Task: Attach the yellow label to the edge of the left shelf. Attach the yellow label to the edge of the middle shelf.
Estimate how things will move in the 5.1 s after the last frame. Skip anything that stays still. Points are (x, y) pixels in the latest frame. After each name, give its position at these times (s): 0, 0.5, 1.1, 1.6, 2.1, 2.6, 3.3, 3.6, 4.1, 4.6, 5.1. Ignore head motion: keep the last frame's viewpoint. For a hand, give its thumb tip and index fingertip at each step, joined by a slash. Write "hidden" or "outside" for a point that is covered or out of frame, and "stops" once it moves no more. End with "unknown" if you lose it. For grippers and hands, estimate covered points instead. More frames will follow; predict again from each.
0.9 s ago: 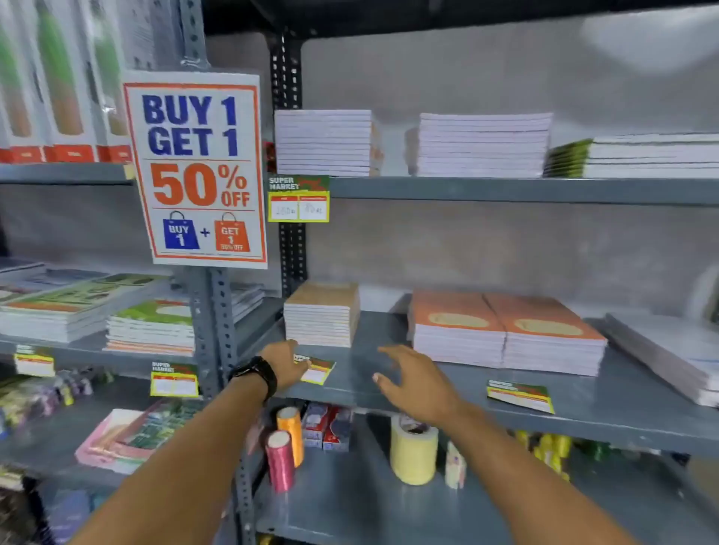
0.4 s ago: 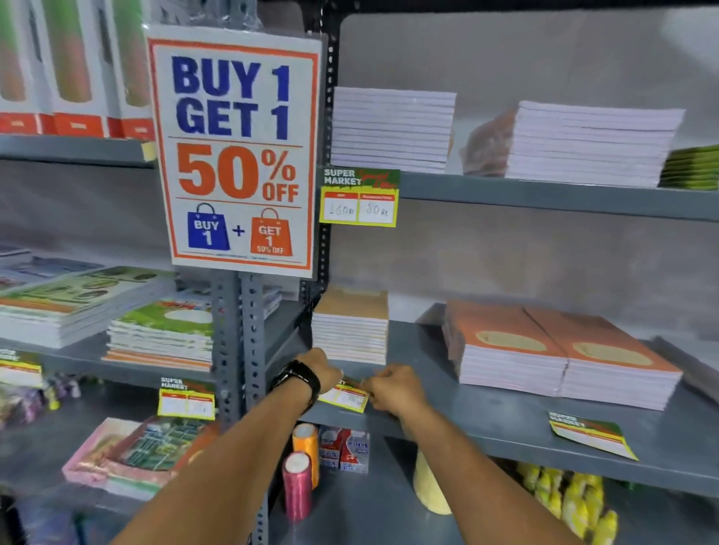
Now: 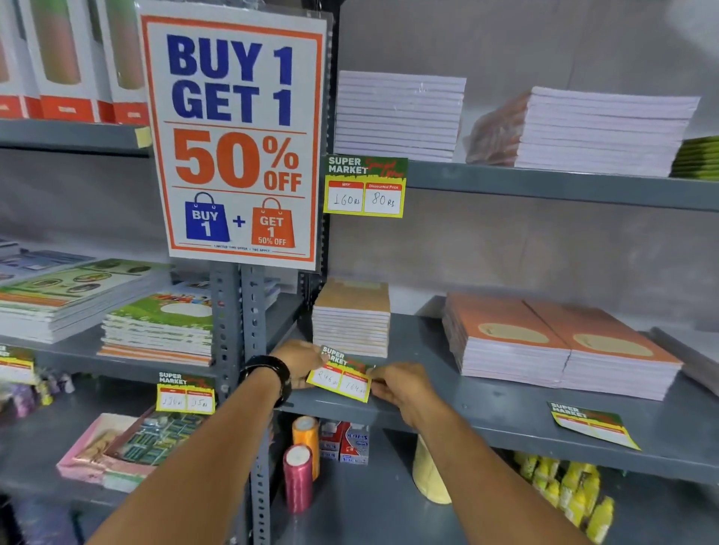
yellow and green price label: (340, 376) (338, 423) (328, 424) (332, 421) stops
yellow and green price label: (592, 425) (592, 425) (592, 425) (592, 425) (592, 425) (592, 425) (586, 423) (584, 422) (593, 439) (582, 463) (577, 462)
left hand: (327, 359)/(324, 360) (319, 409)/(312, 412) (321, 407)/(315, 411) (321, 399)/(310, 401) (352, 465)/(347, 411) (365, 472)/(349, 409) (516, 424)/(505, 393) (574, 419)/(545, 392) (598, 425)/(593, 418) (588, 456)/(591, 453) (586, 449)/(580, 440)
right hand: (366, 374)/(374, 372) (347, 409)/(343, 402) (344, 409)/(345, 406) (345, 406)/(355, 403) (360, 410)/(360, 397) (367, 412)/(358, 404) (569, 413)/(558, 402) (593, 417)/(606, 391) (607, 428)/(605, 424) (614, 466)/(610, 461) (614, 463)/(619, 455)

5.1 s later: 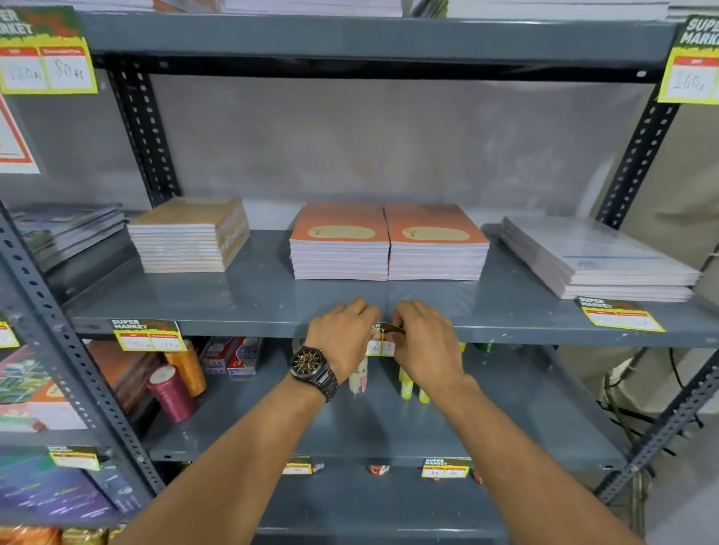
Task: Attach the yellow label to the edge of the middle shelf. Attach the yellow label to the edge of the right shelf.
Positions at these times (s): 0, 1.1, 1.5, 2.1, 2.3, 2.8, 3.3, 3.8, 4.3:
yellow and green price label: (620, 315) (620, 315) (615, 314) (610, 315) (614, 313) (619, 356) (622, 349) stops
left hand: (375, 327)/(372, 320) (383, 333)/(375, 305) (500, 354)/(505, 336) (608, 304)/(600, 292) (616, 303)/(609, 289) (616, 353)/(616, 350) (616, 336)/(610, 340) (611, 329)/(610, 335) (620, 331)/(607, 323)
right hand: (400, 336)/(400, 328) (448, 347)/(439, 320) (643, 321)/(637, 305) (635, 311)/(645, 295) (642, 308)/(642, 296) (663, 349)/(650, 343) (661, 341)/(646, 333) (653, 338)/(651, 333) (644, 383)/(616, 347)

